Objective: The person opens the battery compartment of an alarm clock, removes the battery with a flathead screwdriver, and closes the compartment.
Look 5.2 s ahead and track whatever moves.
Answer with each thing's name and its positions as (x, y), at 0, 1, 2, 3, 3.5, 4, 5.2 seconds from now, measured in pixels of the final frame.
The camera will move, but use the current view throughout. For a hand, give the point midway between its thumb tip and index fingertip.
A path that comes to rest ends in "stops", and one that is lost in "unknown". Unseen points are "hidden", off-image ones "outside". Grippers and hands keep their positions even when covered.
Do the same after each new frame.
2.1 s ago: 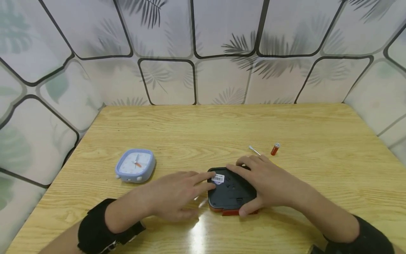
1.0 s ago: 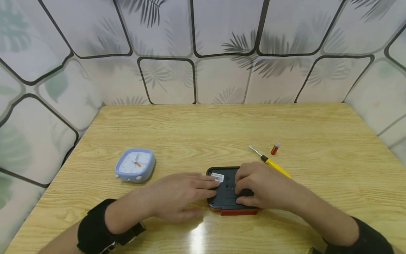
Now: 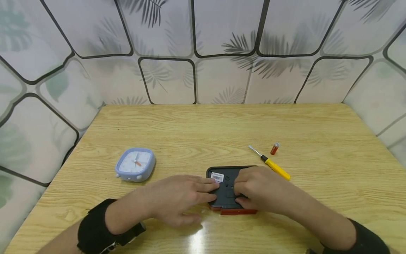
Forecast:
black battery cover: (236, 194) (236, 193) (236, 191) (247, 176) (267, 151) (279, 136) (292, 148)
right hand: (238, 199) (238, 198) (240, 194) (249, 175) (273, 154) (284, 140) (298, 151)

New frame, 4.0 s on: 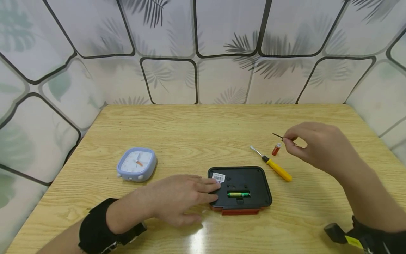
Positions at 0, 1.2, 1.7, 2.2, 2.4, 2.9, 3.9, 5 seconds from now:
black battery cover: (281, 137) (294, 149) (294, 157) hidden hidden hidden hidden (295, 157)
yellow flathead screwdriver: (271, 164) (271, 164) (271, 164) (271, 164) (271, 164) (271, 164) (261, 154) (235, 177)
right hand: (286, 140) (300, 151) (294, 159) (286, 165) (282, 169) (281, 178) (270, 166) (245, 186)

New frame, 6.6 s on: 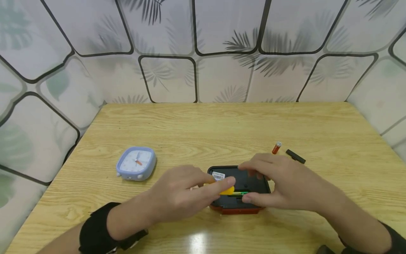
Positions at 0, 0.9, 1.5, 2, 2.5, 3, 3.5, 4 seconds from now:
yellow flathead screwdriver: (214, 188) (206, 171) (210, 179) (211, 182) (210, 180) (200, 174) (190, 171) (194, 188)
left hand: (225, 189) (217, 177) (224, 181) (225, 184) (222, 181) (213, 173) (200, 177) (189, 192)

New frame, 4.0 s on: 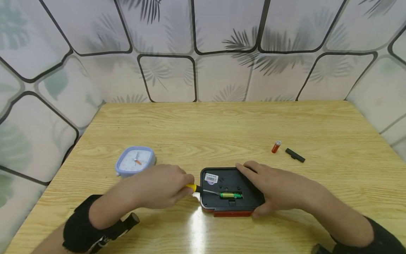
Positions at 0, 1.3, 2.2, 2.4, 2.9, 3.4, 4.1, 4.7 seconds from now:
yellow flathead screwdriver: (193, 188) (196, 188) (197, 193) (198, 192) (201, 191) (204, 192) (199, 183) (185, 171)
left hand: (189, 191) (204, 186) (198, 201) (199, 200) (204, 197) (207, 198) (203, 187) (186, 177)
right hand: (241, 189) (241, 189) (241, 189) (241, 189) (232, 185) (228, 197) (230, 197) (232, 197)

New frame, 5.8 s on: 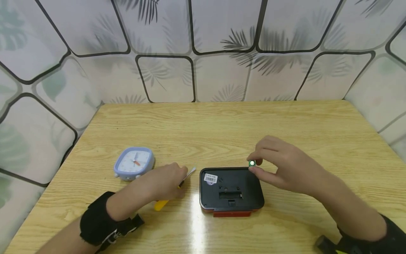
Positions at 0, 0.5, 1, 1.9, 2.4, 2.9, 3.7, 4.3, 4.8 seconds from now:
green battery: (252, 164) (261, 147) (264, 142) (267, 146) stops
left hand: (181, 188) (182, 189) (185, 191) (208, 189) stops
right hand: (249, 166) (259, 147) (265, 142) (266, 144) (268, 145) (268, 144) (287, 146) (291, 159) (294, 161)

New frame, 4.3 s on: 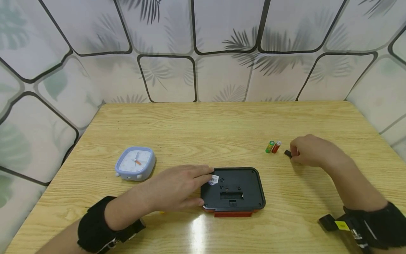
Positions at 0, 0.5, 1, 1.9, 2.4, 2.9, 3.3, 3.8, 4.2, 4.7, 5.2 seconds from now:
red alarm clock with black back: (233, 190) (233, 190) (231, 182) (228, 177) stops
black battery cover: (293, 156) (293, 159) (290, 162) (258, 170) (235, 181) (230, 182) (230, 177) (229, 180) stops
left hand: (208, 190) (208, 189) (207, 183) (206, 180) (210, 189) (215, 197) (215, 194) (212, 197) (212, 195) unknown
right hand: (293, 160) (296, 162) (293, 165) (253, 177) (241, 186) (234, 187) (236, 180) stops

